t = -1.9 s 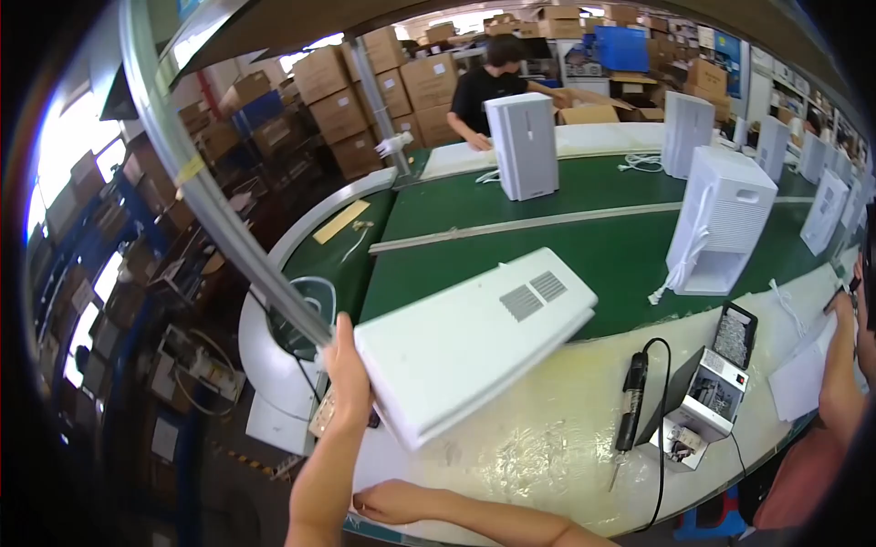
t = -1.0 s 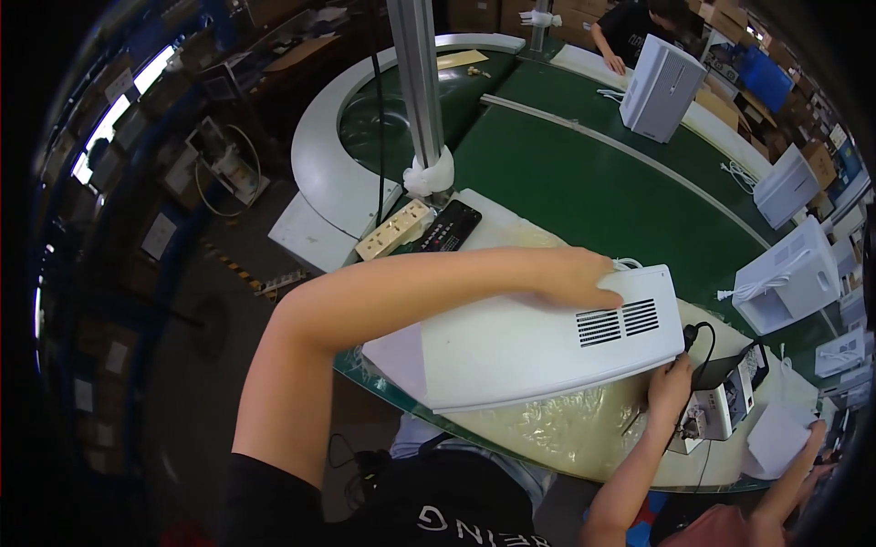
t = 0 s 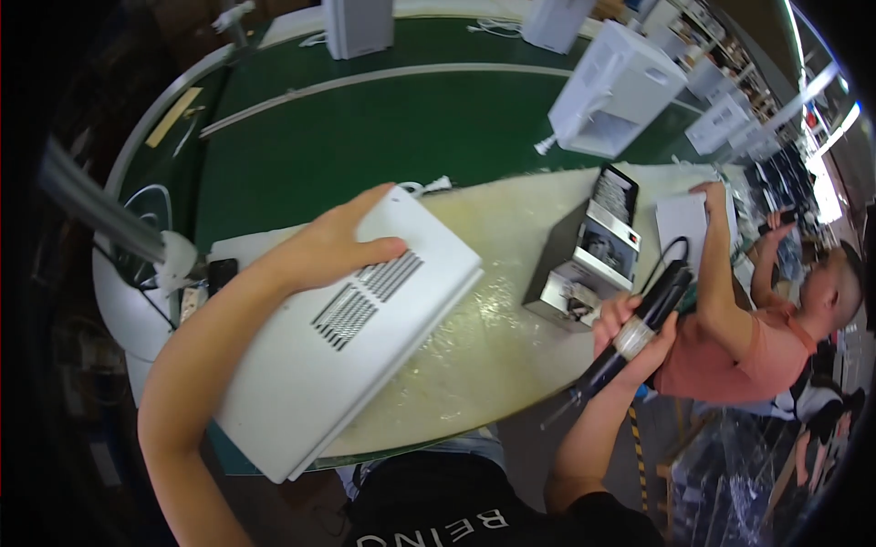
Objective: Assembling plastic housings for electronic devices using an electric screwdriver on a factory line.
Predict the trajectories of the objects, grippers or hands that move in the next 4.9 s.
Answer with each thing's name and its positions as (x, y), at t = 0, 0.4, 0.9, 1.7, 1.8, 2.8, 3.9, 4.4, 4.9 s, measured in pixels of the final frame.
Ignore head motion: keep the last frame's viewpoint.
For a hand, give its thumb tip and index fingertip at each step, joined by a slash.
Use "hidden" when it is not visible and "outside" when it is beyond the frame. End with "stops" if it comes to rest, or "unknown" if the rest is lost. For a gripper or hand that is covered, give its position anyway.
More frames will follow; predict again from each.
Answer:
white plastic appliance housing with cord: (349, 335) (355, 332) (347, 334) (345, 341) (345, 341) (341, 336) (332, 371) stops
black corded electric screwdriver: (634, 335) (670, 306) (652, 196) (415, 39) (418, 38) (659, 299) (178, 191) (189, 199) (184, 193)
left hand: (405, 253)/(392, 193) (397, 251)/(384, 190) (404, 249)/(388, 192) (415, 248)/(395, 192) (414, 248)/(394, 192) (308, 346)/(306, 277) (328, 336)/(331, 274) stops
right hand: (675, 313)/(637, 298) (675, 297)/(712, 275) (681, 175)/(697, 125) (387, 14)/(422, 7) (386, 15)/(421, 8) (661, 283)/(691, 273) (140, 228)/(175, 142) (154, 239)/(208, 82) (153, 222)/(184, 131)

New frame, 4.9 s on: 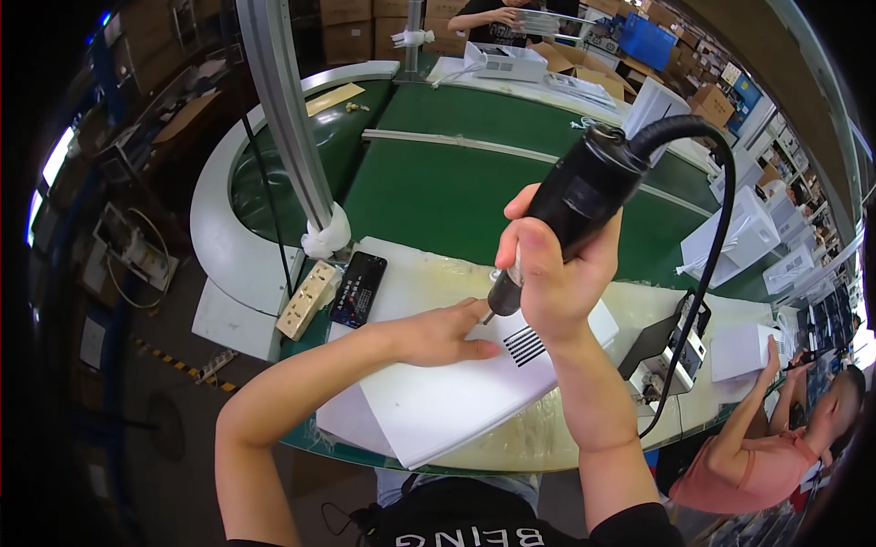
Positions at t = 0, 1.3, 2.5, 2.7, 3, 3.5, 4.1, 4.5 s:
white plastic appliance housing with cord: (472, 384) (589, 352) (630, 321) (625, 324) (631, 311) (626, 310) (626, 321) (628, 319)
black corded electric screwdriver: (568, 219) (722, 368) (807, 181) (806, 182) (831, 324) (714, 383) (819, 141) (743, 81)
left hand: (497, 350)/(500, 306) (596, 286)/(562, 251) (680, 299)/(667, 251) (680, 297)/(664, 253) (628, 238)/(618, 215) (582, 238)/(578, 216) (580, 254)/(585, 225) (589, 255)/(590, 227)
right hand: (529, 218)/(561, 175) (723, 360)/(737, 353) (832, 144)/(815, 139) (829, 144)/(814, 139) (860, 317)/(860, 297) (711, 372)/(730, 369) unknown

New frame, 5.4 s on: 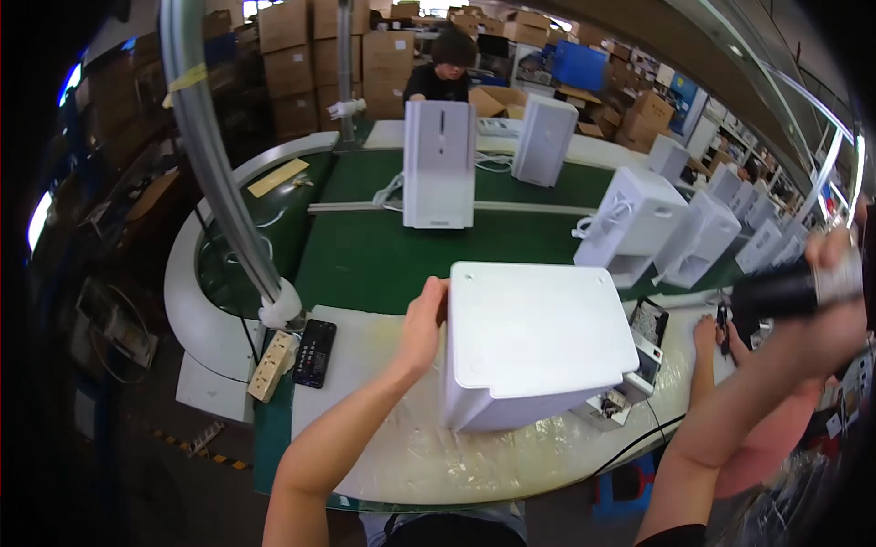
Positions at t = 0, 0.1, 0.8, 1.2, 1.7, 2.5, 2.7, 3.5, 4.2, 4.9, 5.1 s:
white plastic appliance housing with cord: (537, 342) (528, 341) (496, 337) (516, 344) (503, 363) (509, 369) (509, 368) (520, 346) (513, 351) (495, 382) (494, 383)
black corded electric screwdriver: (808, 287) (802, 360) (662, 375) (707, 355) (585, 222) (567, 216) (567, 217) (675, 295) (667, 356) (500, 271) (487, 272)
left hand: (442, 285)/(461, 286) (434, 303)/(445, 310) (456, 258)/(450, 283) (514, 308)/(502, 292) (513, 336)/(491, 314) (513, 338)/(491, 311) (512, 339)/(491, 313) (437, 392)/(430, 374) (451, 387)/(436, 361) (460, 388)/(447, 363) (461, 389)/(447, 362)

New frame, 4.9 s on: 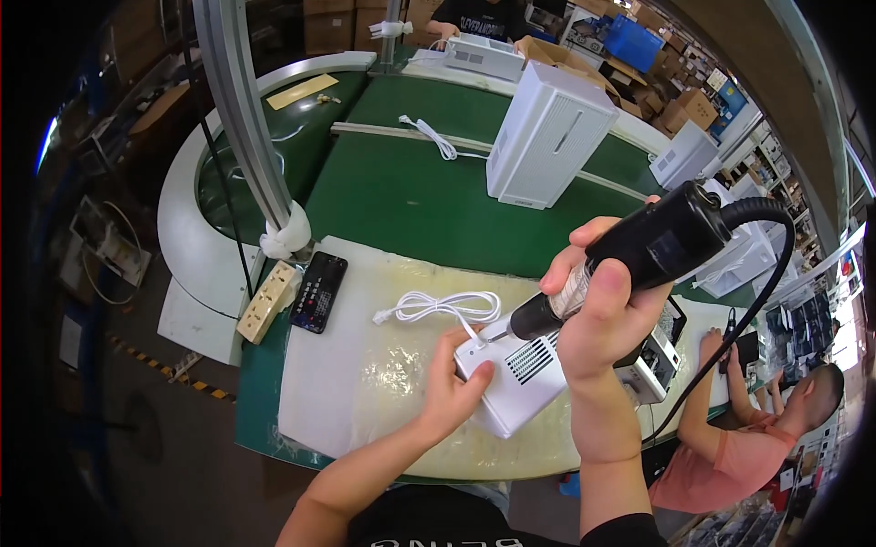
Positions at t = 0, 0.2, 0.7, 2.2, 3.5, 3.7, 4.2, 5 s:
white plastic appliance housing with cord: (531, 366) (529, 367) (530, 364) (536, 362) (547, 340) (540, 337) (438, 271) (491, 156)
black corded electric screwdriver: (616, 263) (605, 262) (615, 268) (616, 305) (685, 394) (627, 402) (545, 413) (541, 408)
left hand: (489, 364)/(479, 333) (489, 365)/(479, 333) (490, 367)/(478, 332) (493, 368)/(480, 330) (471, 398)/(463, 348) (466, 415)/(452, 373) (431, 338)/(434, 324) (511, 129)/(524, 123)
right hand: (620, 265)/(651, 194) (600, 272)/(632, 188) (620, 267)/(649, 194) (654, 318)/(672, 205) (732, 396)/(736, 322) (657, 396)/(637, 358) (562, 397)/(539, 378) (553, 392)/(533, 374)

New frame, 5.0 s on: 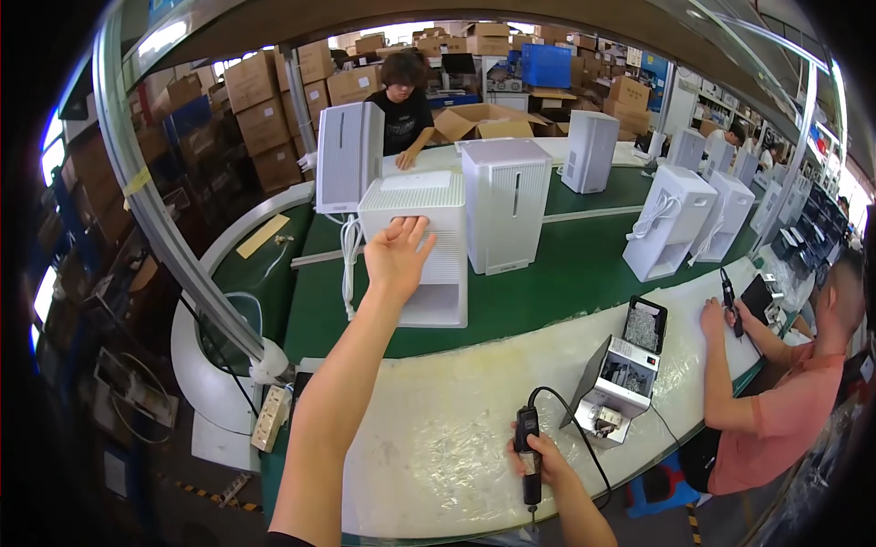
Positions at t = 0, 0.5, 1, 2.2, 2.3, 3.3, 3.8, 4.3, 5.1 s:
white plastic appliance housing with cord: (418, 249) (455, 246) stops
black corded electric screwdriver: (530, 455) (529, 448) (520, 379) (503, 383) (503, 382) (501, 384) (501, 386) (501, 385) (528, 412)
white plastic appliance housing with cord: (349, 157) (349, 157) (349, 157) (364, 228) (363, 226) (381, 222) (378, 217) (348, 235) (355, 422)
left hand: (395, 232)/(408, 219) (439, 415)/(444, 411) (443, 418)/(448, 413) (360, 198)/(355, 185) (361, 202)/(354, 189) (371, 172)/(356, 179) (392, 164)/(387, 160) (316, 175)/(304, 200) (289, 476)/(303, 465)
right hand: (533, 438)/(515, 427) (529, 422)/(514, 421) (528, 347)/(510, 349) (515, 355)/(504, 355) (514, 355)/(503, 355) (508, 357)/(500, 360) (507, 360)/(498, 359) (508, 357)/(500, 359) (538, 395)/(528, 365)

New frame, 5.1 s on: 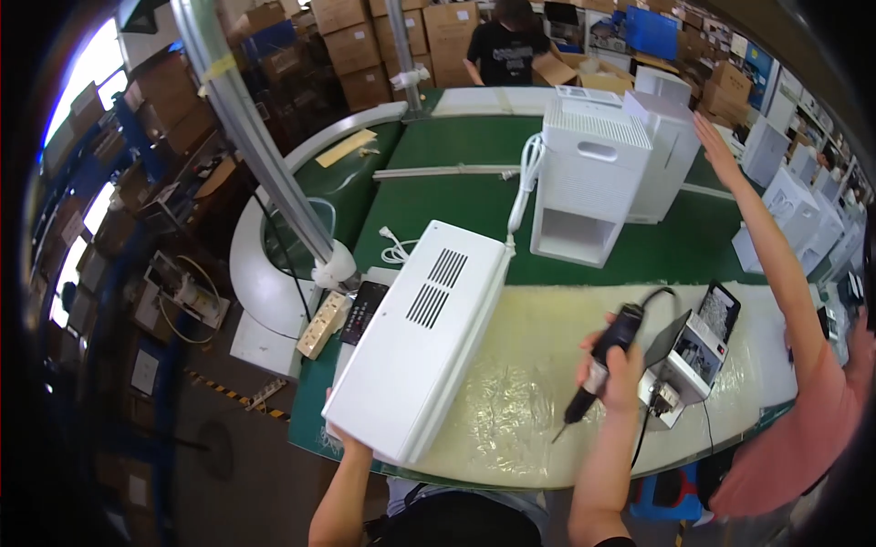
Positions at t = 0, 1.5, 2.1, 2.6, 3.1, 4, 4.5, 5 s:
black corded electric screwdriver: (602, 364) (554, 152) (536, 166) (524, 167) (733, 367) (688, 365) (377, 235) (360, 236)
white plastic appliance housing with cord: (418, 342) (450, 365) (450, 365) (447, 366) (443, 363) (438, 366) (422, 388) (420, 390)
left hand: (331, 389)/(349, 380) (512, 305)/(495, 256) (510, 304)/(498, 256) (509, 306)/(498, 257) (408, 359)/(416, 315) (418, 357)/(423, 322) stops
right hand: (620, 347)/(612, 314) (545, 116)/(569, 112) (518, 139)/(543, 130) (502, 143)/(525, 133) (744, 348)/(761, 344) (726, 361)/(751, 313) (356, 236)/(401, 163) (332, 251)/(371, 200)

